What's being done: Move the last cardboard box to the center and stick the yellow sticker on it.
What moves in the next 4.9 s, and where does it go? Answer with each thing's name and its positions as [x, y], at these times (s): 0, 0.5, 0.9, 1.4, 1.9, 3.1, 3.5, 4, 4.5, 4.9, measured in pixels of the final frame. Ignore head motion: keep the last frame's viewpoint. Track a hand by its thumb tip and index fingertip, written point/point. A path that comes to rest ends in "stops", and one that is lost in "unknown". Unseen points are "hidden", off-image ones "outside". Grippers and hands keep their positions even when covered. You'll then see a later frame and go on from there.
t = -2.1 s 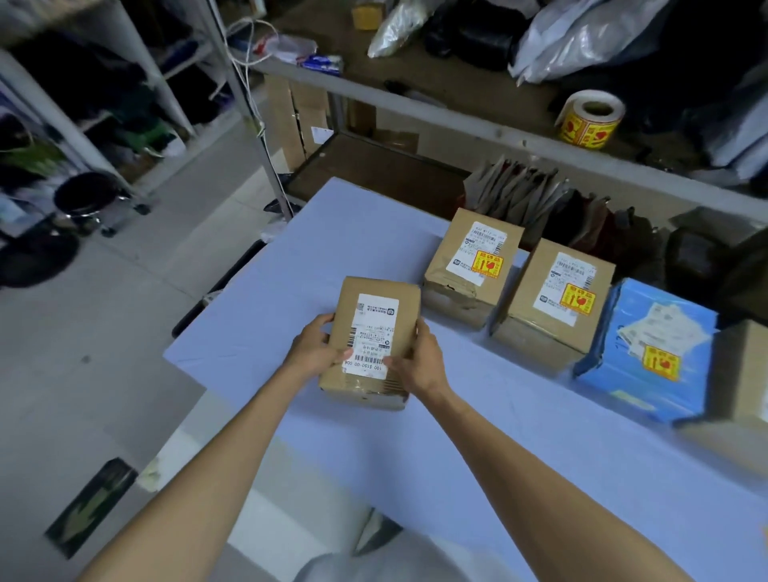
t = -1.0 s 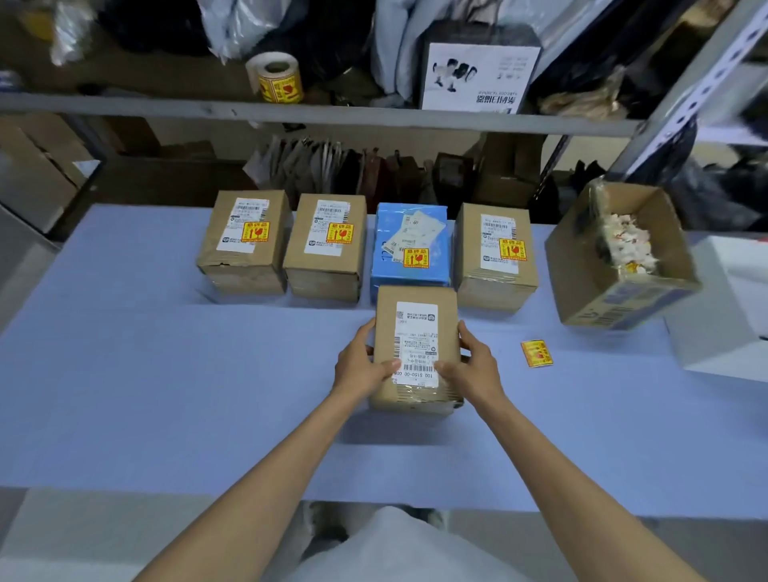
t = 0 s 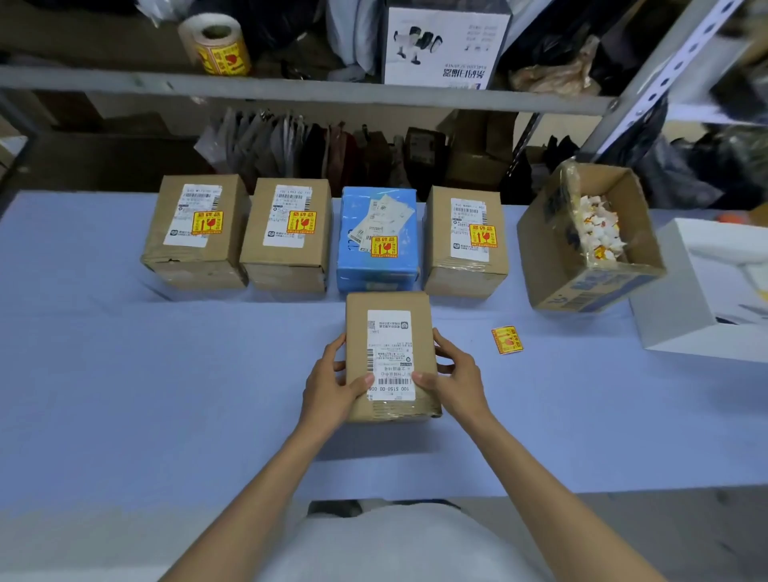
yellow fragile sticker: [508, 340] [507, 338] [465, 355] [452, 330] [413, 326] [415, 326] [417, 323] [416, 323] [414, 318] [414, 317]
left hand: [376, 373]/[350, 333] [375, 365]/[351, 327] [375, 362]/[350, 327] [369, 343]/[358, 308] [405, 313]/[404, 307] [391, 329]/[395, 331] [390, 321]/[391, 325] [394, 329]/[400, 331] [394, 323]/[401, 326] [395, 319]/[397, 327]
right hand: [412, 376]/[429, 330] [484, 357]/[497, 342] [457, 368]/[473, 346] [451, 338]/[464, 325] [413, 327]/[417, 307] [409, 321]/[407, 320] [411, 318]/[410, 317] [410, 319]/[409, 313] [410, 311]/[412, 299] [413, 311]/[413, 299]

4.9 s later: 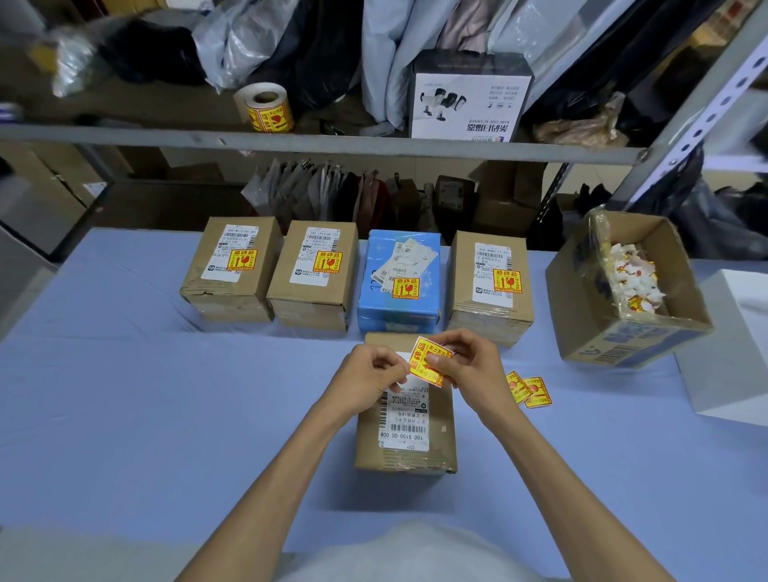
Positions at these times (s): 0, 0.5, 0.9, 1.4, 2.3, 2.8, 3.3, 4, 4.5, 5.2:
yellow fragile sticker: [430, 361] [421, 357] [416, 362] [418, 362] [416, 366] [416, 365] [417, 351] [428, 349] stops
white sticker backing paper: hidden hidden hidden hidden hidden [413, 367] [409, 351] hidden hidden hidden
left hand: [410, 363]/[411, 371] [410, 362]/[415, 369] [413, 353]/[419, 362] [418, 351]/[420, 359] [421, 352]/[418, 361] [428, 343]/[415, 358] [418, 341]/[410, 353] [385, 343]/[398, 332] [434, 353]/[422, 346] [415, 340]/[420, 350]
right hand: [428, 355]/[429, 343] [422, 358]/[428, 341] [425, 359]/[417, 356] [421, 359]/[417, 353] [421, 353]/[418, 359] [428, 349]/[420, 354] [431, 344]/[423, 350] [451, 339]/[443, 342] [441, 343]/[433, 346] [444, 340]/[443, 340]

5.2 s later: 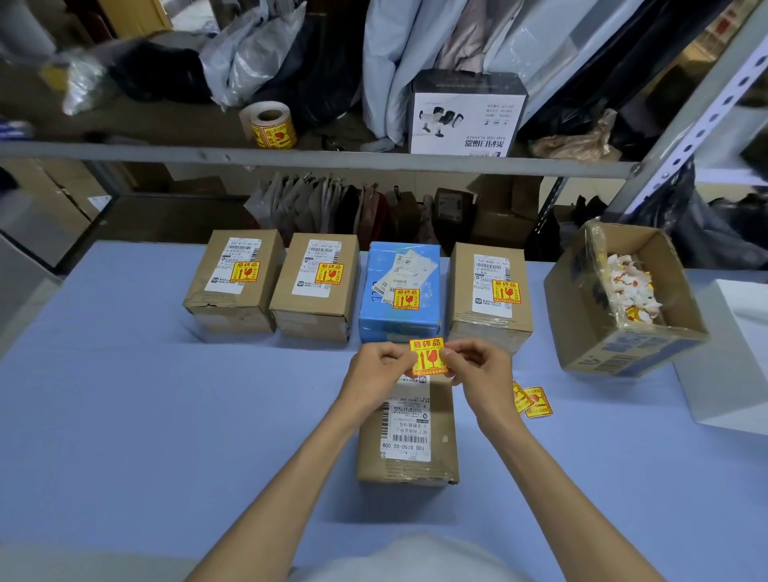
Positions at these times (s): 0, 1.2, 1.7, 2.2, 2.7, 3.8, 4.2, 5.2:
yellow fragile sticker: [427, 356] [417, 424] [407, 431] stops
white sticker backing paper: hidden hidden hidden hidden hidden hidden [401, 386] [421, 364]
left hand: [415, 350]/[421, 360] [401, 419]/[400, 416] [391, 426]/[379, 415] [397, 419]/[379, 414] [394, 406]/[376, 413] [369, 394]/[378, 379] [401, 366]/[413, 383] [414, 356]/[423, 353]
right hand: [444, 350]/[444, 350] [424, 429]/[438, 421] [412, 432]/[437, 419] [411, 429]/[428, 423] [418, 408]/[442, 416] [421, 407]/[414, 393] [398, 390]/[400, 372] [419, 349]/[421, 357]

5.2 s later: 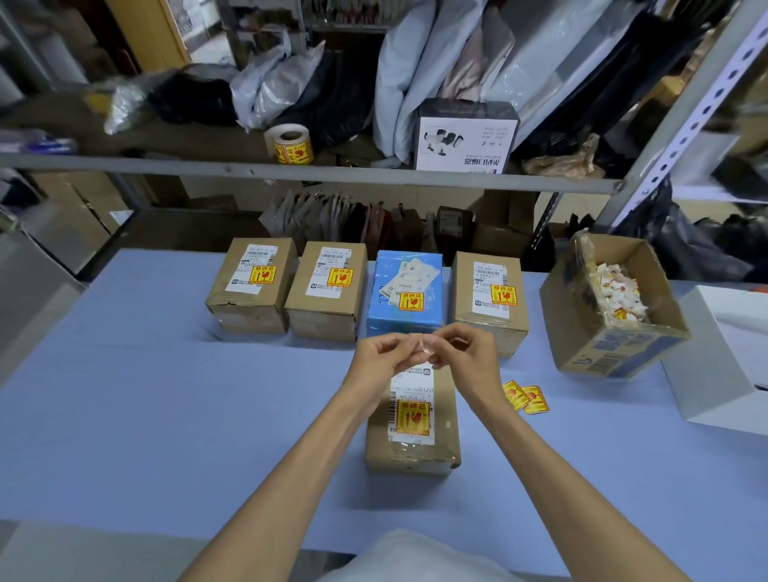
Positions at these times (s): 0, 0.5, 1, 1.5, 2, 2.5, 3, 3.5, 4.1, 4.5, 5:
brown cardboard box with shipping label: [413, 408] [413, 408] [413, 408] [413, 408] [413, 408] [413, 408] [413, 408] [413, 408] [408, 405] [396, 405] [260, 411]
yellow fragile sticker: [413, 418] [413, 418] [413, 418] [413, 418] [413, 418] [413, 418] [413, 418] [413, 418] [413, 418] [398, 419] [255, 425]
white sticker backing paper: [426, 349] [427, 341] [427, 329] [441, 332] [519, 326] [620, 303] [571, 306] [525, 308] hidden hidden hidden
left hand: [420, 341]/[428, 339] [428, 337]/[429, 339] [432, 327]/[423, 330] [440, 333]/[441, 338] [518, 323]/[517, 328] [599, 297]/[592, 294] [622, 274]/[612, 274] [521, 302]/[513, 302] [407, 385]/[377, 361] [393, 401]/[360, 369] [237, 416]/[212, 394]
right hand: [424, 336]/[426, 343] [427, 327]/[425, 345] [432, 329]/[430, 332] [447, 332]/[445, 328] [525, 325]/[517, 329] [621, 300]/[628, 296] [644, 280]/[644, 271] [532, 308]/[529, 302] [433, 392]/[451, 364] [414, 425]/[428, 379] [264, 416]/[285, 370]

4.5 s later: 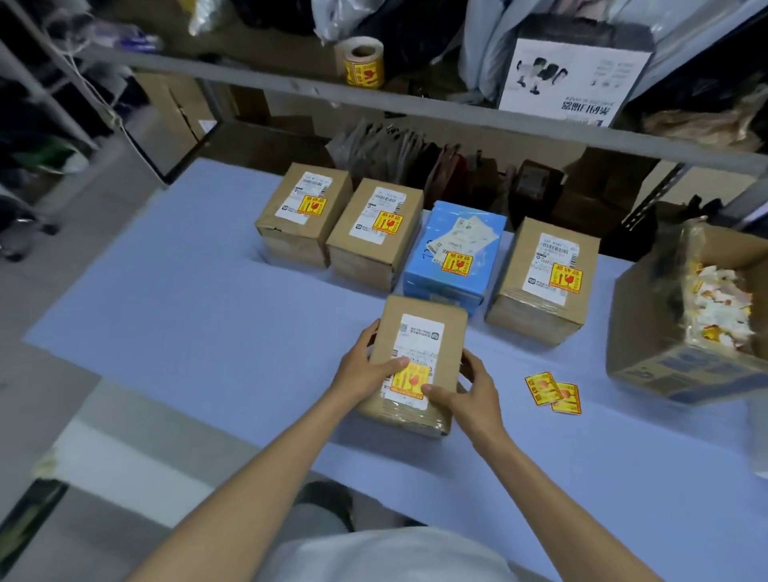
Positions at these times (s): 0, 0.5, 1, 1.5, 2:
brown cardboard box with shipping label: [413, 365] [285, 337] [188, 267] [232, 196] [234, 194]
yellow fragile sticker: [409, 379] [276, 348] [173, 273] [217, 199] [219, 197]
left hand: [408, 361]/[384, 322] [261, 337]/[245, 311] [160, 264]/[153, 250] [204, 195]/[203, 181] [207, 196]/[201, 179]
right hand: [423, 390]/[451, 348] [283, 343]/[312, 305] [175, 269]/[195, 243] [223, 203]/[245, 183] [228, 199]/[250, 180]

